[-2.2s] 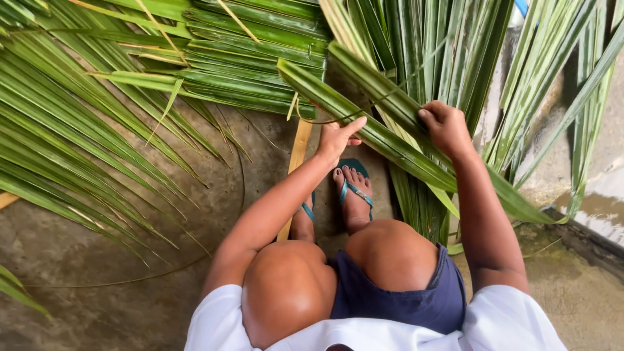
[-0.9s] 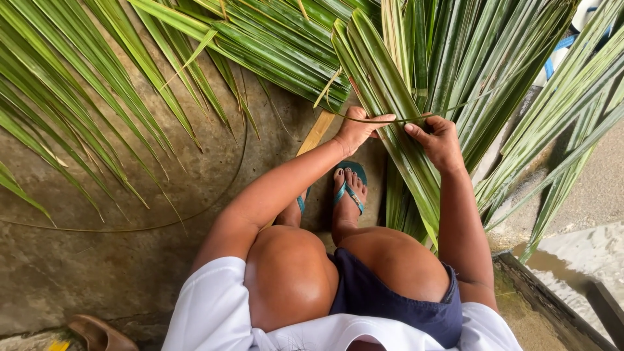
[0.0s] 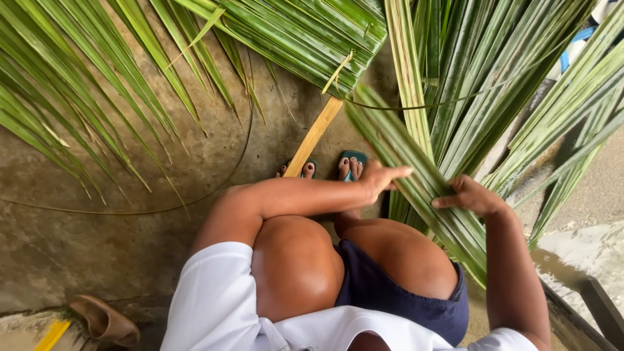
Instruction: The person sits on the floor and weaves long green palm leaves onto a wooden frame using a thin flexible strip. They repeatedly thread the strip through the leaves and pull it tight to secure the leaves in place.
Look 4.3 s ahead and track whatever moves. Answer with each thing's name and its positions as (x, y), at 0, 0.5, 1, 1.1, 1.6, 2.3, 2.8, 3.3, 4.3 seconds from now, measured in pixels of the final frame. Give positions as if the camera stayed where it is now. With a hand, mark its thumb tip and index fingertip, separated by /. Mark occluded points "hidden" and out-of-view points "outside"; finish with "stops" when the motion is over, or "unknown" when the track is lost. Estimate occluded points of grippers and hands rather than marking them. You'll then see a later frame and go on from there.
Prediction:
pair of long green palm leaves: (421, 183) (339, 152) (308, 109) (310, 109) (315, 112) (320, 118) (318, 117) (315, 114) (317, 120)
left hand: (408, 166)/(394, 163) (319, 133)/(295, 133) (282, 90)/(274, 92) (282, 89)/(274, 91) (288, 92)/(280, 94) (306, 109)/(289, 99) (306, 112)/(291, 104) (309, 109)/(296, 105) (309, 107)/(299, 109)
right hand: (430, 203)/(447, 207) (345, 164)/(358, 160) (323, 114)/(342, 112) (325, 116)/(344, 112) (332, 117)/(338, 115) (330, 122)/(336, 120) (327, 118)/(335, 119) stops

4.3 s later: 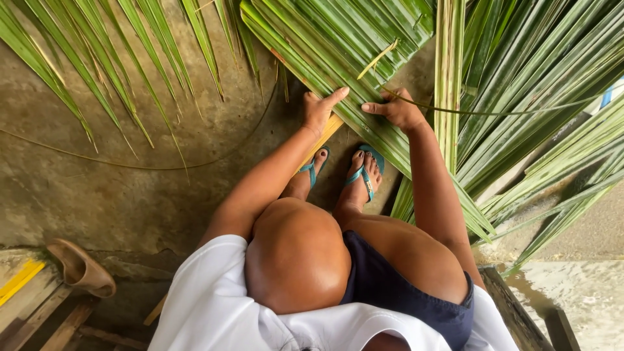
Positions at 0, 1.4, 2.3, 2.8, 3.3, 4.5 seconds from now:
right hand: (363, 104)/(378, 109) (359, 103)/(372, 106) (362, 103)/(376, 105) (362, 101)/(378, 105) (368, 107)/(386, 97) (359, 111)/(381, 99)

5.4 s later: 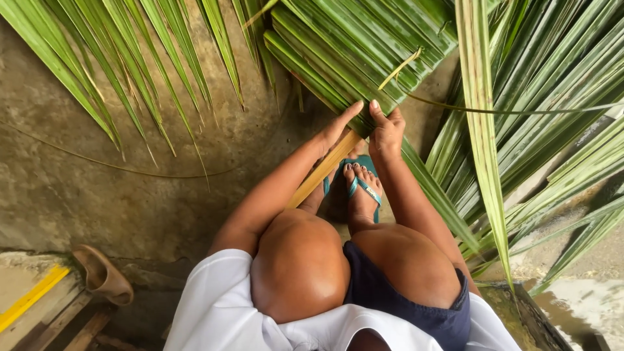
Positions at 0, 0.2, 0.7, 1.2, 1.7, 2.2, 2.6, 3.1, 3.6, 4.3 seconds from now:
pair of long green palm leaves: (356, 105) (356, 102) (351, 99) (351, 92) (351, 85) (349, 82) (354, 77) (352, 77) (349, 75) (364, 77)
woven palm leaf panel on a wooden slat: (385, 29) (397, 19) (395, 25) (399, 27) (397, 26) (396, 28) (399, 27) (393, 30) (387, 15) (404, 9)
left hand: (374, 104)/(363, 119) (360, 95)/(353, 109) (336, 89)/(340, 89) (386, 82)/(360, 88) (387, 79)/(369, 94) (378, 83)/(361, 91) (381, 80)/(373, 83) (383, 77)/(377, 84) (386, 76)/(368, 85) (401, 84)/(384, 85)
right hand: (375, 102)/(379, 102) (382, 97)/(389, 95) (381, 90)/(387, 89) (385, 93)/(390, 93) (403, 90)/(390, 93) (365, 127)/(364, 129) (379, 119)/(369, 126) (399, 113)/(387, 117) (396, 77)/(401, 79) (401, 77)/(406, 83)

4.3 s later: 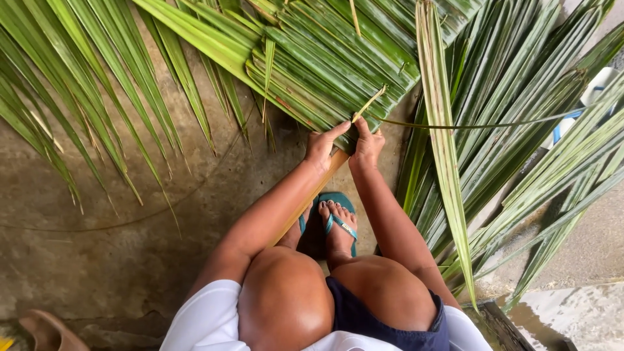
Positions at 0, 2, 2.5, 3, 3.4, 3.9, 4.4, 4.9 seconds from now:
thin flexible stitching strip: (447, 127) (424, 83) (376, 132) (382, 136) (371, 148) (373, 151) (374, 154) (384, 124)
right hand: (357, 113)/(362, 118) (414, 6)/(426, 13) (362, 113)/(374, 115) (359, 111)/(366, 114) (356, 113)/(363, 119) (355, 112)/(364, 121) (357, 114)/(361, 122) (355, 114)/(358, 113)

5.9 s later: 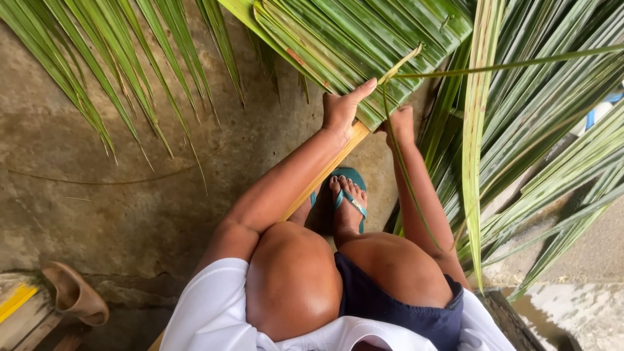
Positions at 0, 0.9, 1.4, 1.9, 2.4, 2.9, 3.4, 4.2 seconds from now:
woven palm leaf panel on a wooden slat: (382, 21) (379, 24) (380, 25) (384, 26) (377, 25) (375, 24) (374, 14) (360, 20)
thin flexible stitching strip: (429, 75) (433, 95) (431, 95) (429, 108) (440, 103) (390, 101) (403, 122) (396, 33)
left hand: (378, 91)/(359, 89) (371, 100)/(355, 94) (376, 98)/(360, 88) (382, 95)/(365, 87) (370, 102)/(353, 98) (373, 92)/(359, 108) (372, 83)/(360, 85) (372, 92)/(353, 109)
right hand: (379, 97)/(385, 114) (378, 101)/(379, 113) (376, 106)/(376, 115) (377, 109)/(375, 115) (385, 120)/(382, 123) (351, 128)/(347, 128) (288, 206)/(303, 222) outside

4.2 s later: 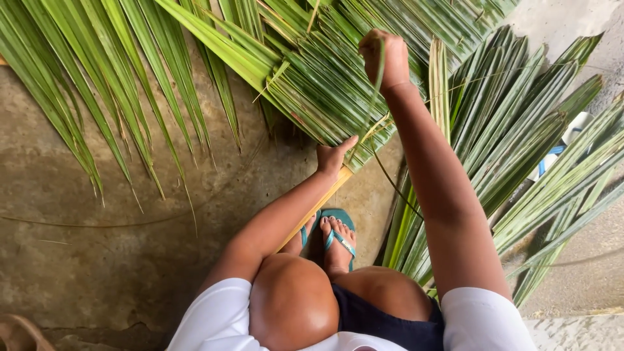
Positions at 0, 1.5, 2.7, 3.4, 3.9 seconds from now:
woven palm leaf panel on a wooden slat: (346, 76) (353, 83) stops
thin flexible stitching strip: (376, 88) (378, 130) (367, 134) (344, 157) (319, 176)
left hand: (357, 137)/(340, 151) (354, 141)/(334, 153) (362, 137)/(347, 143) (357, 134)/(349, 149) (353, 149)/(339, 150)
right hand: (378, 47)/(362, 57) (371, 131)/(371, 136) (369, 138)/(364, 137) (335, 173)/(335, 171) (323, 210)/(318, 214)

